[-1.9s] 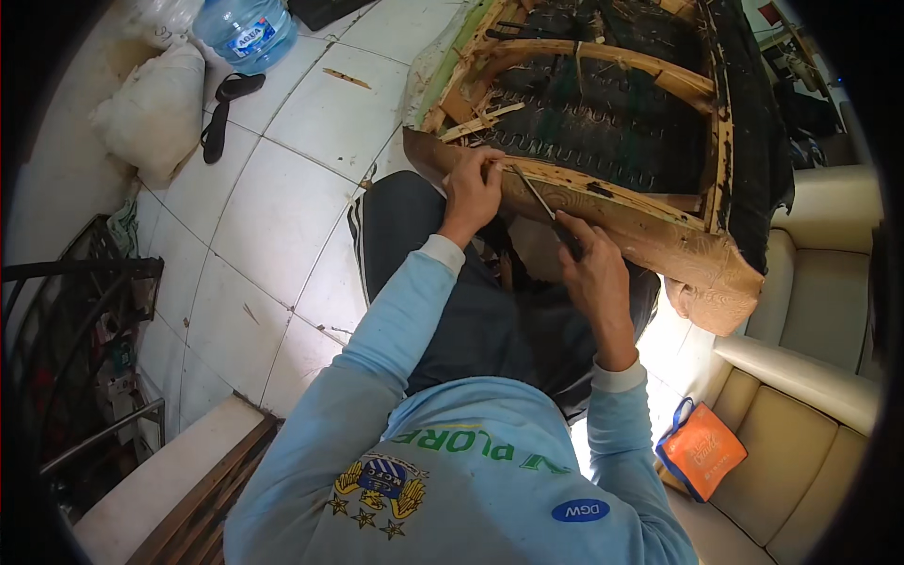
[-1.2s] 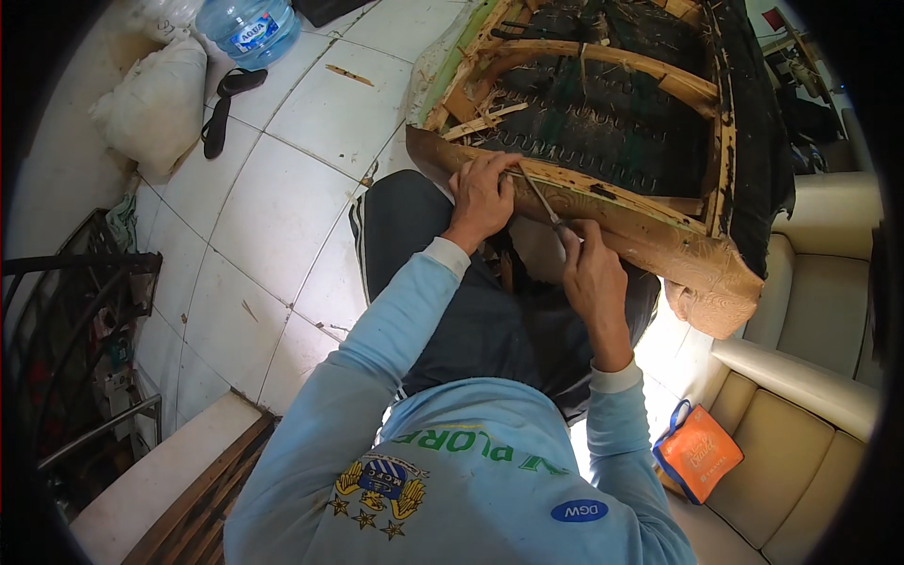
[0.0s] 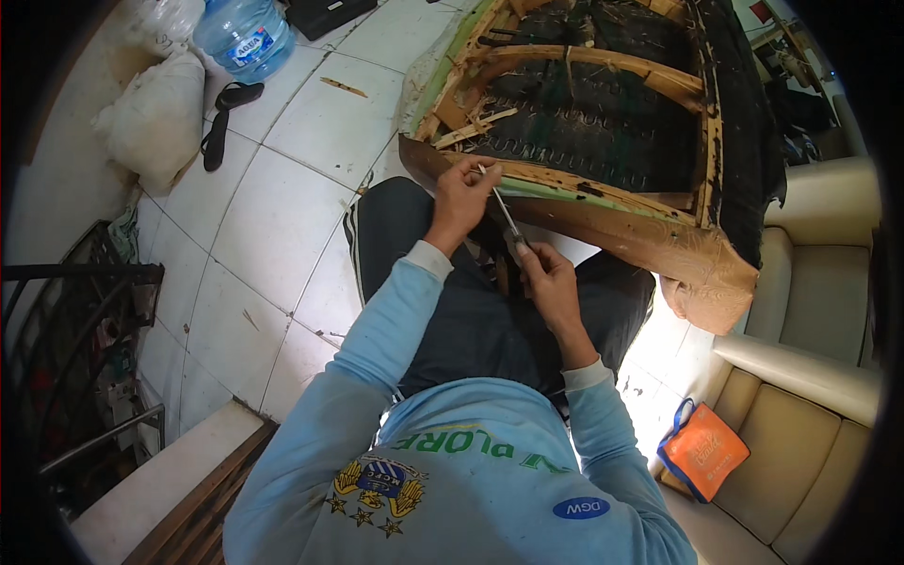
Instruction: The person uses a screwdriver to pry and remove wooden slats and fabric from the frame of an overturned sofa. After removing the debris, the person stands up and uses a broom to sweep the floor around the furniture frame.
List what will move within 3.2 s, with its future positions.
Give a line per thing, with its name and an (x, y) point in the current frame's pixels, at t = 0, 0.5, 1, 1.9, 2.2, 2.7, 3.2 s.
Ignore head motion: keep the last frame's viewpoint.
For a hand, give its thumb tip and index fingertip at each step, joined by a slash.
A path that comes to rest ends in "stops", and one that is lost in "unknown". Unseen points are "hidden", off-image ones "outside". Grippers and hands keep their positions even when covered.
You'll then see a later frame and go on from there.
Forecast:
black-handled screwdriver: (511, 226) (534, 232) (517, 220) (501, 210) (479, 227) (469, 228) (481, 233)
left hand: (492, 164)/(487, 158) (495, 197)/(499, 167) (491, 200)/(469, 161) (497, 177)/(489, 187) (494, 178)/(488, 187) (488, 176)/(482, 185) (490, 175)/(482, 176)
right hand: (522, 246)/(523, 254) (544, 253)/(543, 240) (526, 242)/(527, 221) (500, 238)/(507, 219) (469, 240)/(480, 232) (456, 224)/(456, 221) (483, 219)/(469, 229)

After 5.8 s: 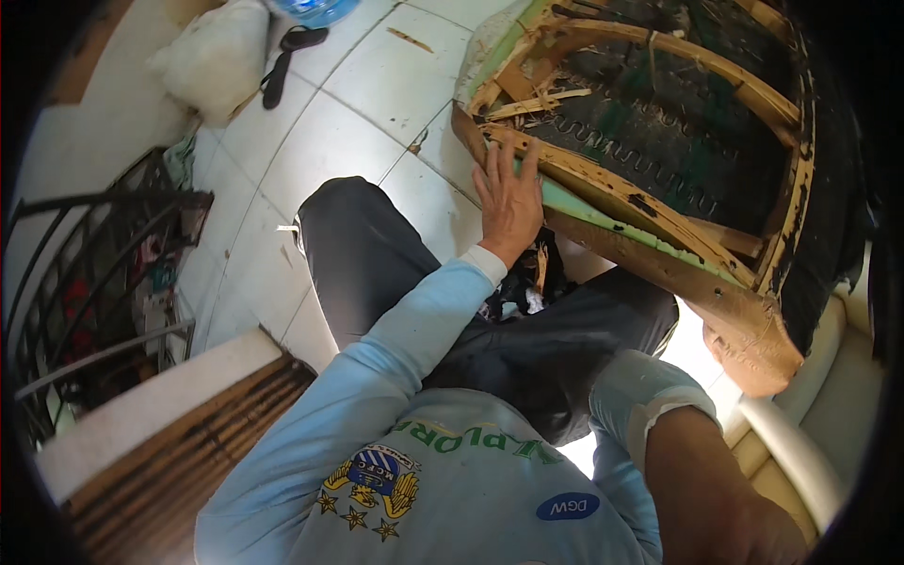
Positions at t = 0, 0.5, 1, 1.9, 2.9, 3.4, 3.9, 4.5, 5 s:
black-handled screwdriver: hidden hidden hidden (507, 203) (528, 197) (529, 192) (519, 197) (527, 183) (510, 199)
tan sofa upholstery cover: (638, 260) (622, 249) (622, 249) (622, 249) (629, 240) (634, 238) (636, 235) (628, 235) (617, 228)
left hand: (536, 182)/(528, 143) (537, 206)/(544, 165) (374, 296)/(387, 294) (367, 198)/(373, 200) (508, 181)/(507, 128) (508, 180)/(510, 128) (508, 180)/(501, 123) (484, 167)/(476, 145) (483, 138)/(483, 125)

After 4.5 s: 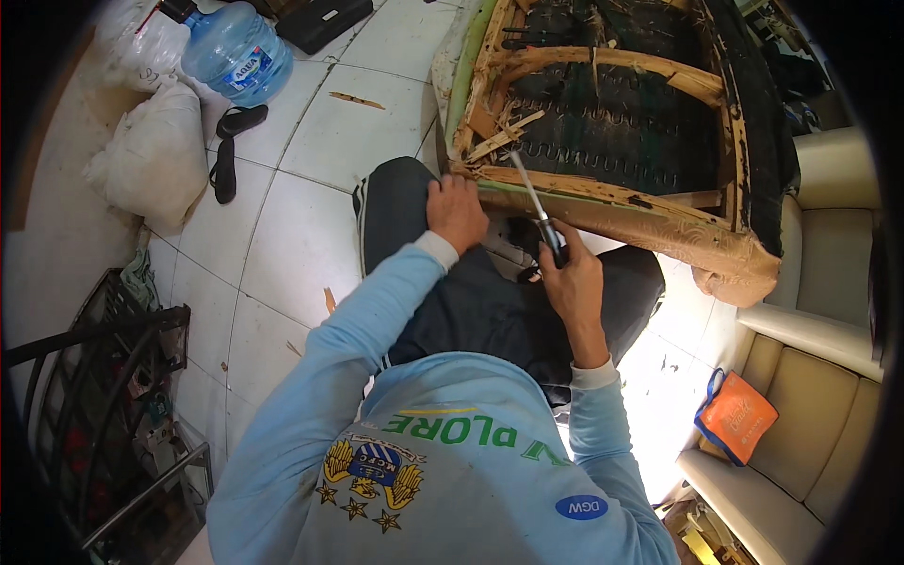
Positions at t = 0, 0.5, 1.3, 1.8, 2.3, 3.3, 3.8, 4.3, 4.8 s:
black-handled screwdriver: (541, 213) (524, 231) (516, 242) (491, 232) (486, 234) (474, 191) (458, 172) (477, 222) (475, 229)
tan sofa upholstery cover: (621, 227) (611, 225) (619, 227) (612, 232) (611, 233) (605, 233) stops
left hand: (482, 209)/(468, 191) (472, 183)/(467, 170) (453, 157)/(441, 161) (448, 190)/(442, 178) (442, 195)/(431, 201) (445, 200)/(437, 215) (448, 203)/(445, 226) (442, 192)/(429, 205) (446, 187)/(432, 201)
right hand: (547, 247)/(555, 225) (533, 266)/(540, 243) (525, 276)/(533, 255) (508, 263)/(513, 247) (502, 269)/(507, 255) (479, 227)/(488, 208) (473, 207)/(481, 196) (488, 247)/(494, 239) (487, 252)/(492, 243)

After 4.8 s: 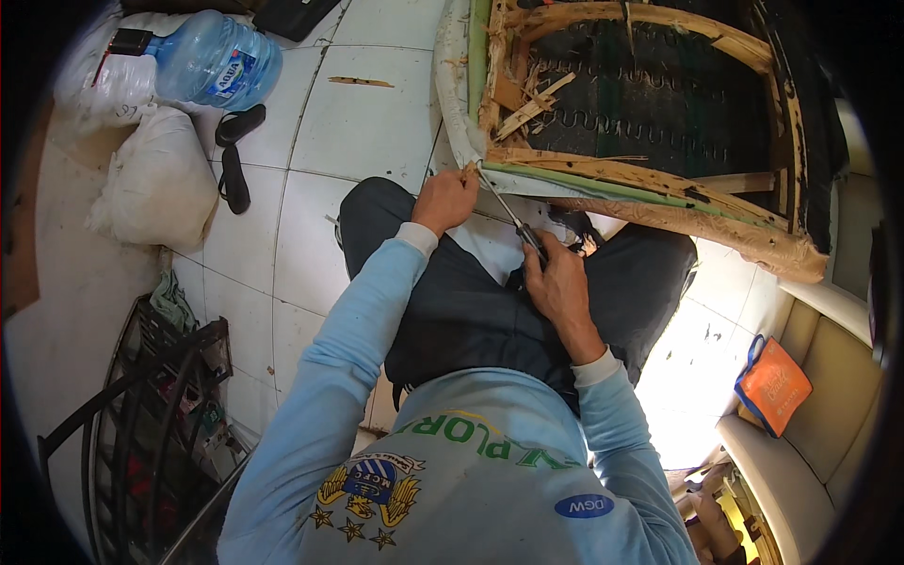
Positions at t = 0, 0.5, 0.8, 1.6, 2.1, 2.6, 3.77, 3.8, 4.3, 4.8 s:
black-handled screwdriver: (516, 222) (513, 220) (504, 212) (494, 217) (510, 209) (512, 207) (491, 202) (494, 205) (656, 134) (545, 230)
tan sofa upholstery cover: (653, 216) (653, 217) (658, 216) (668, 219) (675, 220) (674, 216) (674, 218) (675, 220) (685, 224) (672, 222)
left hand: (477, 172)/(462, 187) (477, 173)/(464, 184) (474, 168)/(464, 178) (471, 163)/(461, 177) (492, 152)/(485, 166) (480, 146)/(483, 160) (476, 161)/(478, 173) (476, 162)/(479, 174) (465, 168)/(452, 152) (476, 175)/(474, 162)
right hand: (530, 248)/(535, 235) (527, 247)/(533, 236) (516, 236)/(519, 236) (495, 232)/(506, 237) (510, 222)/(511, 233) (512, 226)/(520, 225) (494, 204)/(483, 226) (500, 197)/(487, 219) (640, 166)/(608, 184) (546, 251)/(555, 248)

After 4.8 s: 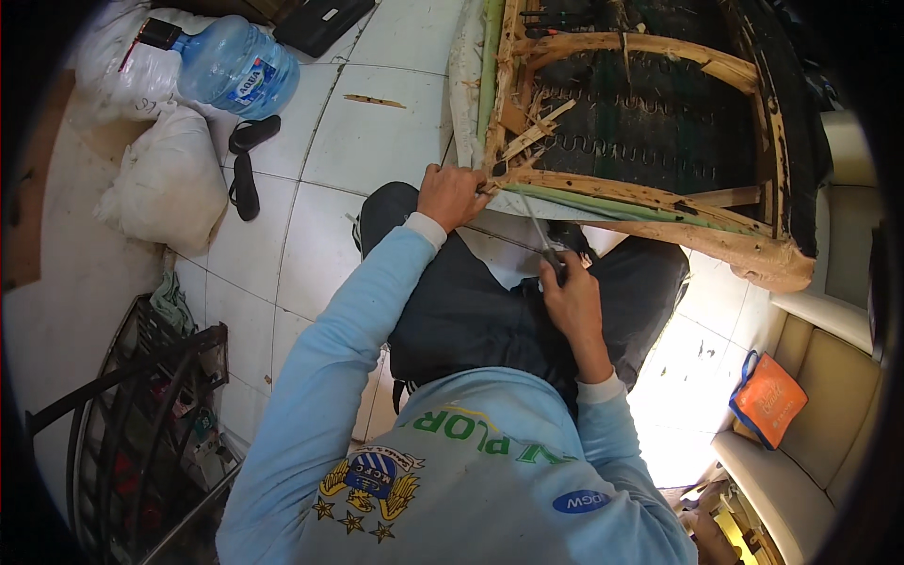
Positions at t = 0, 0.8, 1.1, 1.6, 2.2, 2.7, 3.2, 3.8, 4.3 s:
black-handled screwdriver: (545, 243) (514, 232) (510, 194) (514, 193) (510, 202) (513, 206) (506, 210) (564, 240) (560, 241)
tan sofa upholstery cover: (664, 233) (665, 232) (666, 233) (666, 234) (658, 235) (664, 239) (667, 238) (679, 244) (679, 244)
torn tan fabric scrap: hidden hidden hidden (455, 156) (337, 84) (392, 129) (313, 212) stops
long thin wood splinter: (575, 179) (575, 179) (575, 179) (575, 179) (575, 179) (575, 179) (575, 179) (575, 179) (582, 161)
left hand: (481, 193)/(479, 181) (482, 181)/(469, 177) (473, 184)/(465, 199) (479, 171)/(467, 190) (357, 77)/(357, 91) (403, 122)/(424, 129) (486, 185)/(483, 191) (517, 193)/(523, 161) (518, 149)/(519, 144)
right hand: (547, 262)/(555, 260) (510, 256)/(525, 256) (485, 204)/(494, 226) (493, 204)/(490, 228) (488, 215)/(491, 240) (491, 215)/(492, 242) (489, 228)/(490, 244) (562, 271)/(571, 253) (560, 265)/(570, 254)

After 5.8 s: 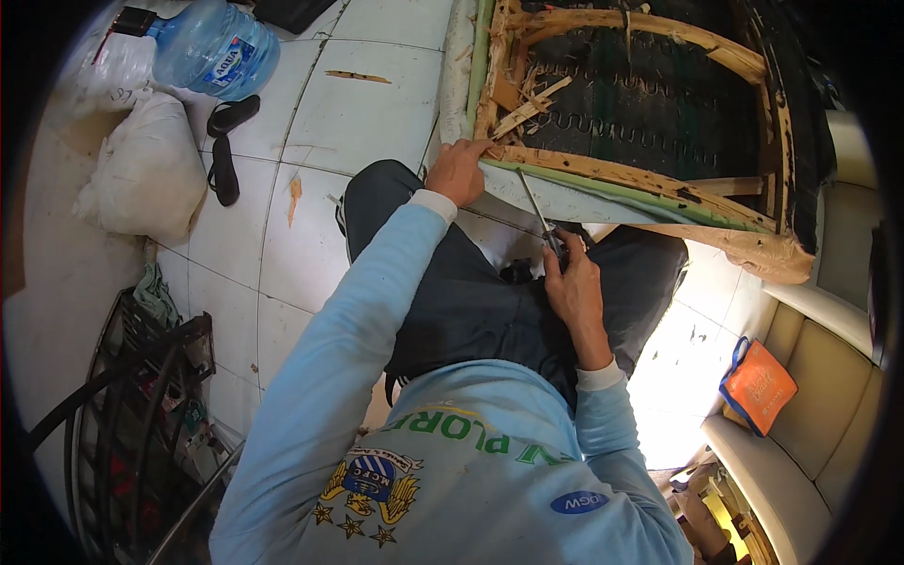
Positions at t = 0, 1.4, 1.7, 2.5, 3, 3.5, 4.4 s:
black-handled screwdriver: (544, 225) (711, 126) (580, 165) (560, 211) stops
tan sofa upholstery cover: (681, 233) (645, 210) (681, 230) stops
left hand: (475, 167)/(488, 150) (495, 183)/(475, 148) (501, 197)/(485, 160) (507, 194)/(514, 149) (515, 185)/(516, 151) stops
right hand: (549, 248)/(559, 233) (703, 145)/(721, 142) (599, 201)/(610, 187) (567, 235)/(573, 218) stops

